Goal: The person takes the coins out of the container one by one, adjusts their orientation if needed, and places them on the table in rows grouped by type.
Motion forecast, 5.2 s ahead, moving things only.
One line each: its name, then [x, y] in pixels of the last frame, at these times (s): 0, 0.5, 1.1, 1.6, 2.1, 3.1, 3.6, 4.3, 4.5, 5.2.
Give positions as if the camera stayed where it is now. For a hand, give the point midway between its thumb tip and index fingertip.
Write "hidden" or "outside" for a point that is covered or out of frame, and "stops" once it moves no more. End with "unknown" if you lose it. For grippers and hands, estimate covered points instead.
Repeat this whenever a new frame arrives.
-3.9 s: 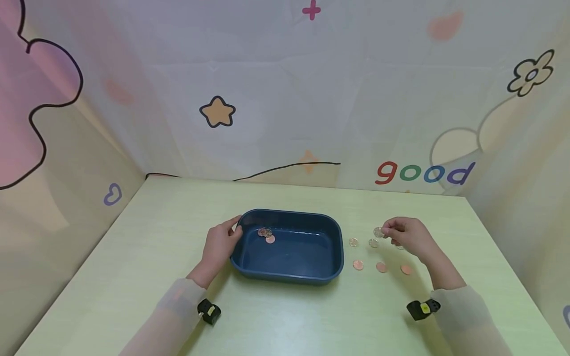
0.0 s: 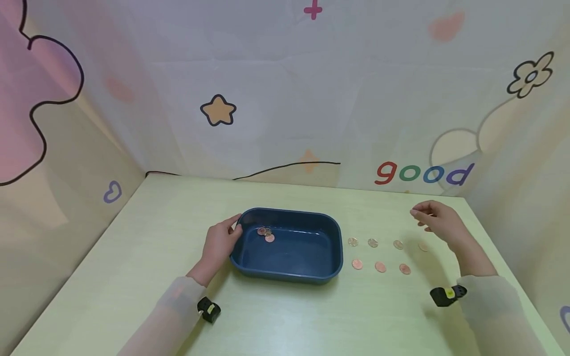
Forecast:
copper coin: [261, 231] [261, 231] [261, 231] [261, 231] [261, 231] [261, 232] [260, 236] [260, 235] [261, 229] [273, 214]
right hand: [406, 209] [377, 201] [330, 206] [301, 209] [279, 215] [264, 229] [266, 233] [266, 229] [267, 223] [279, 210]

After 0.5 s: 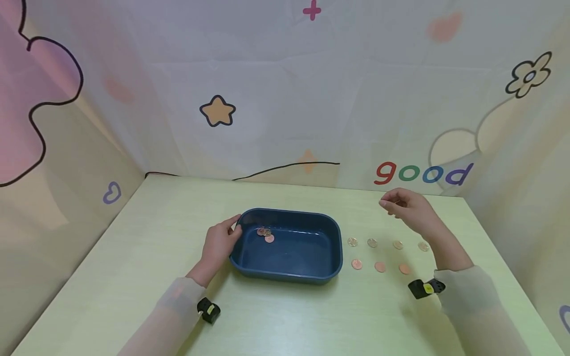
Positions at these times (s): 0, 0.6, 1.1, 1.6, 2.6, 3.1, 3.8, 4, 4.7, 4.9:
copper coin: [261, 231] [261, 231] [261, 231] [261, 231] [260, 233] [260, 237] [260, 236] [260, 229] [272, 215] [283, 216]
right hand: [376, 201] [329, 206] [301, 210] [278, 216] [264, 229] [265, 233] [265, 229] [267, 223] [279, 210] [288, 212]

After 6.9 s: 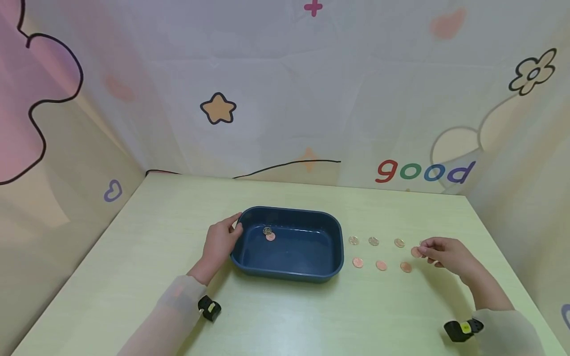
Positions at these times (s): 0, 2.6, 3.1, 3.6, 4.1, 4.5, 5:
copper coin: [417, 252] [437, 270] stops

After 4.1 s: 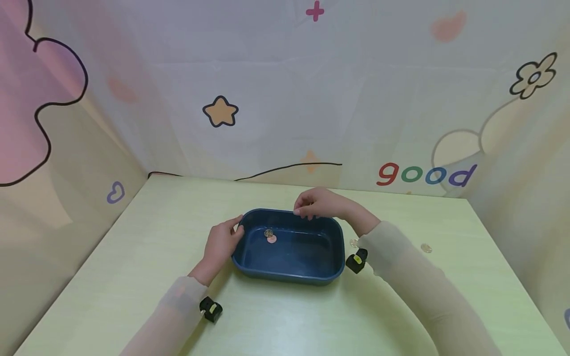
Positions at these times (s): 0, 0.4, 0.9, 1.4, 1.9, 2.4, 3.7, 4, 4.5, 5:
silver coin: [268, 233] [268, 233] [268, 233] [269, 236] [268, 239] [261, 245] [254, 253] [254, 252] [256, 251] [259, 243]
right hand: [298, 211] [284, 219] [273, 228] [272, 232] [274, 236] [272, 236] [260, 243] [258, 246] [260, 246] [265, 235]

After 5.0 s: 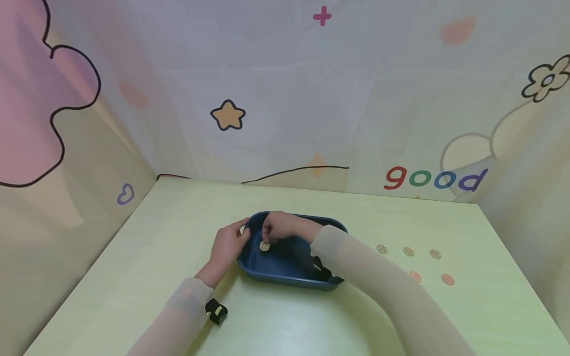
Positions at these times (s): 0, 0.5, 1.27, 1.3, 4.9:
silver coin: [265, 245] [269, 225] [323, 227] [327, 228] hidden
right hand: [271, 237] [277, 220] [327, 222] [330, 223] unknown

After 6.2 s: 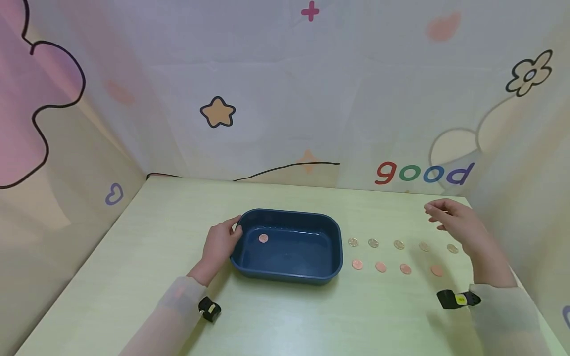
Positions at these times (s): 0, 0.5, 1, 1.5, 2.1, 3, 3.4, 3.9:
right hand: [418, 206] [363, 203] [320, 208] [290, 214] [273, 227] [265, 234] stops

